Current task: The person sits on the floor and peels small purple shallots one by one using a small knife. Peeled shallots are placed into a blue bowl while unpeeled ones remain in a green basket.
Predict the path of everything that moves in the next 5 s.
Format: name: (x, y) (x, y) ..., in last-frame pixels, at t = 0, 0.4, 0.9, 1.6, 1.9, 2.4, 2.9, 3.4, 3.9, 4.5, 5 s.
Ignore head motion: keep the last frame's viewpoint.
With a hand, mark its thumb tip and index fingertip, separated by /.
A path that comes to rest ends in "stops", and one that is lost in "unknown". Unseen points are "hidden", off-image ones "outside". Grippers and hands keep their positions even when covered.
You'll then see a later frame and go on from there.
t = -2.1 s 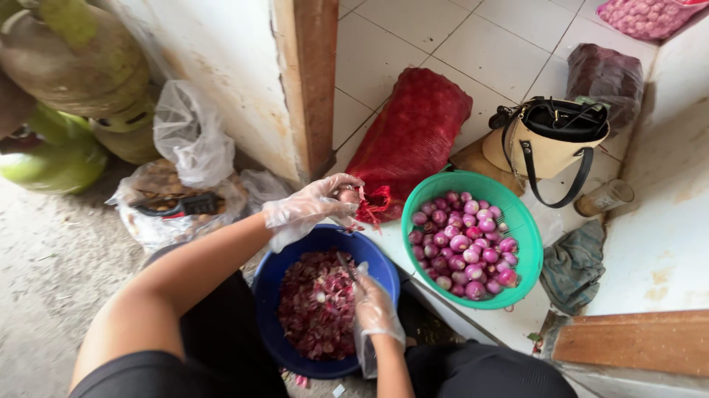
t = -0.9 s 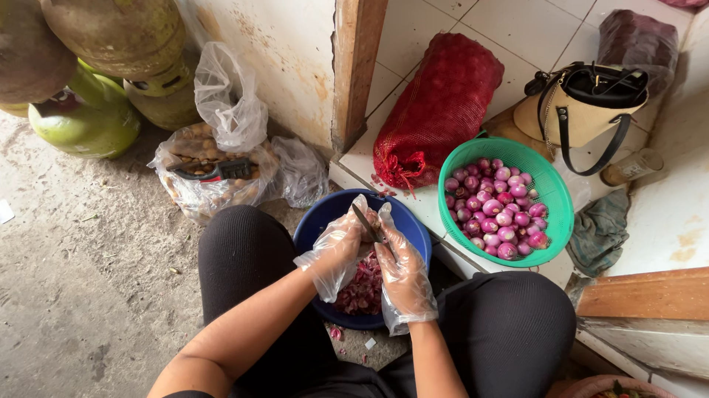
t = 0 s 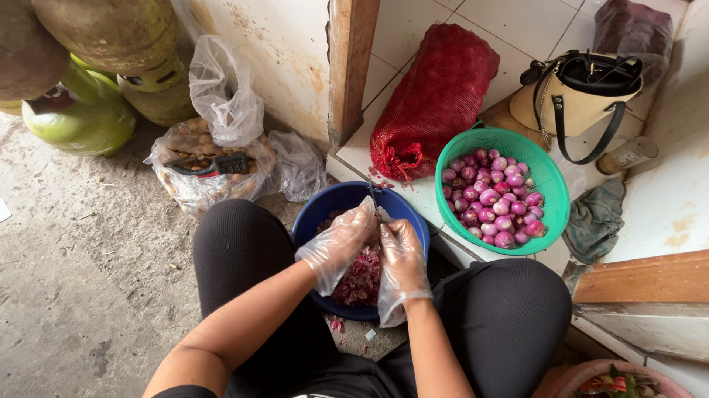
small knife: (374, 203) (387, 204) (427, 198) (374, 221) (360, 215) (361, 214) (362, 211) (372, 204) (387, 203) (414, 191) (400, 205)
purple shallot: (372, 226) (376, 224) (369, 222) (359, 207) (366, 209) (364, 210) (366, 213) (366, 217) (377, 218) (370, 216) (376, 205)
left hand: (370, 205)/(375, 212) (380, 210)/(383, 218) (370, 201)/(373, 212) (347, 182)/(368, 196) (355, 197)/(378, 207) (360, 212)/(369, 200) (361, 209)/(372, 214) (365, 213)/(372, 215) (369, 191)/(381, 211) (366, 198)/(377, 201) (366, 202)/(371, 194)
right hand: (382, 228)/(382, 230) (390, 224)/(391, 224) (417, 221)/(418, 214) (378, 244)/(378, 222) (370, 239)/(376, 209) (369, 238)/(370, 217) (370, 236)/(372, 221) (374, 231)/(376, 229) (393, 229)/(395, 231) (409, 224)/(410, 222) (408, 231)/(411, 228)

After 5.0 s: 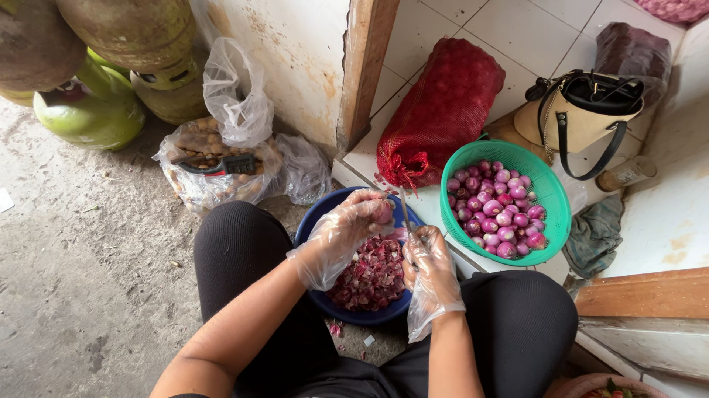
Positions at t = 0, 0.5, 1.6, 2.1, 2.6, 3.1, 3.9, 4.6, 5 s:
small knife: (405, 212) (395, 214) (412, 206) (388, 213) (388, 219) (390, 219) (390, 218) (377, 217) (381, 224)
purple shallot: (382, 211) (382, 220) (375, 215) (358, 209) (374, 220) (374, 219) (374, 218) (371, 223) (370, 224)
left hand: (373, 207)/(377, 199) (384, 225)/(394, 207) (378, 223)/(382, 199) (352, 194)/(366, 191) (372, 213)/(384, 201) (373, 212)/(385, 200) (376, 225)/(386, 201) (376, 229)/(384, 209) (373, 232)/(386, 208)
right hand: (412, 238)/(415, 235) (398, 244)/(396, 219) (412, 239)/(411, 217) (397, 248)/(396, 222) (388, 240)/(388, 217) (391, 243)/(390, 220) (392, 243)/(393, 219) (387, 244)/(384, 223) (386, 246)/(384, 224)

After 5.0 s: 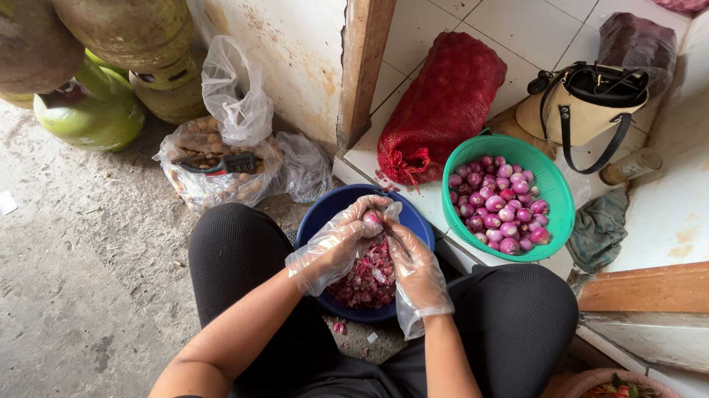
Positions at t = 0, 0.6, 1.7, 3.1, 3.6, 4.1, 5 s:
small knife: (383, 221) (398, 214) (392, 209) (390, 210) (391, 213) (386, 217) (382, 223)
purple shallot: (372, 221) (377, 218) (375, 218) (376, 220) (379, 223) (357, 204) (375, 220)
left hand: (375, 230)/(387, 205) (388, 232)/(393, 204) (381, 237)/(379, 204) (381, 238)/(377, 206) (380, 241)/(383, 205) (352, 203)/(365, 197) (367, 232)/(386, 203)
right hand: (388, 243)/(386, 221) (403, 238)/(399, 219) (395, 239)/(391, 215) (397, 241)/(394, 220) (399, 242)/(397, 218) (399, 243)/(397, 222) (391, 247)/(390, 220)

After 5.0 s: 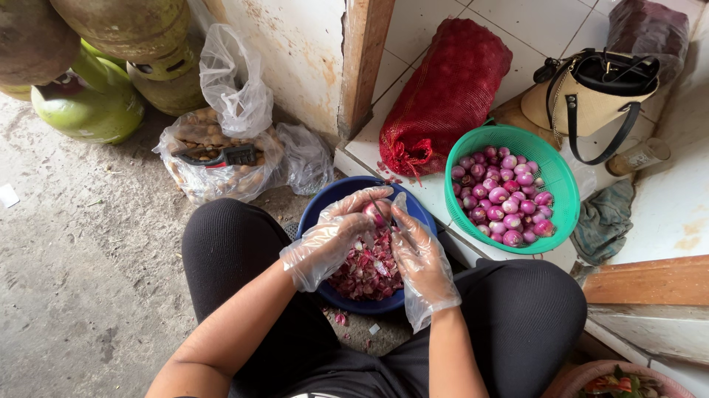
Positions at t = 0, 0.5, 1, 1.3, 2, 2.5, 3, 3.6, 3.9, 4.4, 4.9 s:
small knife: (383, 216) (378, 213) (377, 213) (384, 217) (387, 219) (397, 208) (396, 212) (394, 212) (391, 210) (417, 202) (381, 231)
purple shallot: (377, 212) (375, 216) (374, 218) (376, 219) (376, 221) (378, 217) (378, 212) (379, 215) (375, 216) (367, 204) (342, 197)
left hand: (368, 225)/(387, 195) (371, 224)/(390, 202) (375, 223)/(391, 205) (375, 224)/(392, 208) (380, 223)/(393, 211) (382, 231)/(390, 205) (376, 225)/(383, 197) (378, 230)/(380, 203) (379, 228)/(378, 202) (359, 192)/(379, 187) (333, 180)/(353, 193)
right hand: (392, 239)/(392, 212) (395, 239)/(393, 214) (390, 238)/(390, 214) (393, 239)/(392, 214) (394, 240)/(390, 217) (405, 238)/(403, 217) (400, 240)/(401, 212) (397, 234)/(392, 215) (396, 238)/(394, 217) (417, 232)/(418, 211) (395, 248)/(390, 229)

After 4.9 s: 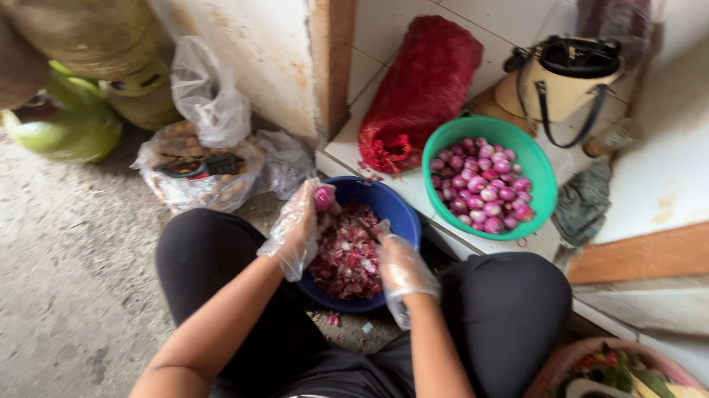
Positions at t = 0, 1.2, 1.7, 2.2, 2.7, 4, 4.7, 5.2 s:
small knife: (367, 229) (353, 252) (357, 257) (354, 251) (391, 231) (347, 208) (346, 212) (353, 208)
purple shallot: hidden hidden hidden hidden (368, 152) (348, 208) (351, 205) (354, 205)
left hand: (312, 182)/(334, 193) (379, 162)/(383, 159) (402, 161)/(401, 159) (396, 167)/(394, 166) (362, 137)/(373, 144) (341, 187)/(359, 194) (341, 205)/(347, 193) (344, 191)/(362, 201)
right hand: (381, 244)/(375, 226) (364, 262)/(368, 255) (365, 266)/(368, 251) (362, 262)/(364, 258) (397, 239)/(395, 232) (361, 231)/(361, 207) (358, 238)/(360, 205) (363, 232)/(365, 217)

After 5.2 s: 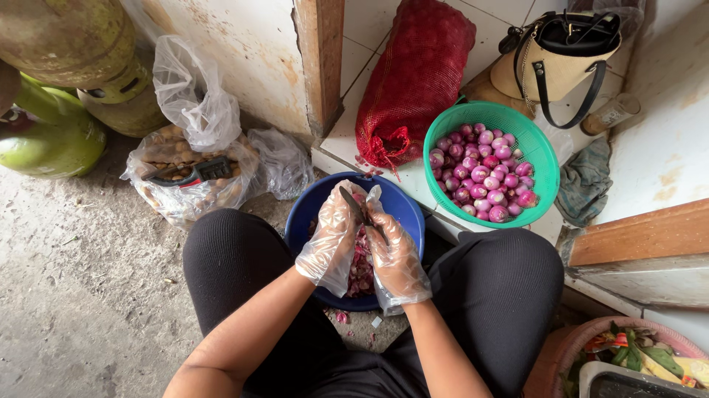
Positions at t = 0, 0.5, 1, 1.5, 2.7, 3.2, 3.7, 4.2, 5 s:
small knife: (356, 207) (365, 196) (389, 201) (406, 184) (367, 203) (372, 198) (375, 202) (374, 203) (372, 197)
purple shallot: (358, 205) (364, 206) (374, 205) (370, 209) stops
left hand: (347, 191)/(365, 199) (356, 190)/(370, 206) (366, 194)/(378, 197) (359, 190)/(379, 197) (356, 185)/(372, 219) (354, 190)/(372, 204) (356, 197)/(368, 198) (357, 188)/(371, 199) (360, 203)/(365, 192)
right hand: (368, 230)/(369, 215) (374, 220)/(374, 217) (387, 216)/(386, 204) (410, 213)/(403, 203) (378, 230)/(374, 207) (384, 228)/(379, 209) (385, 226)/(381, 207) (382, 230)/(376, 212) (384, 225)/(379, 205)

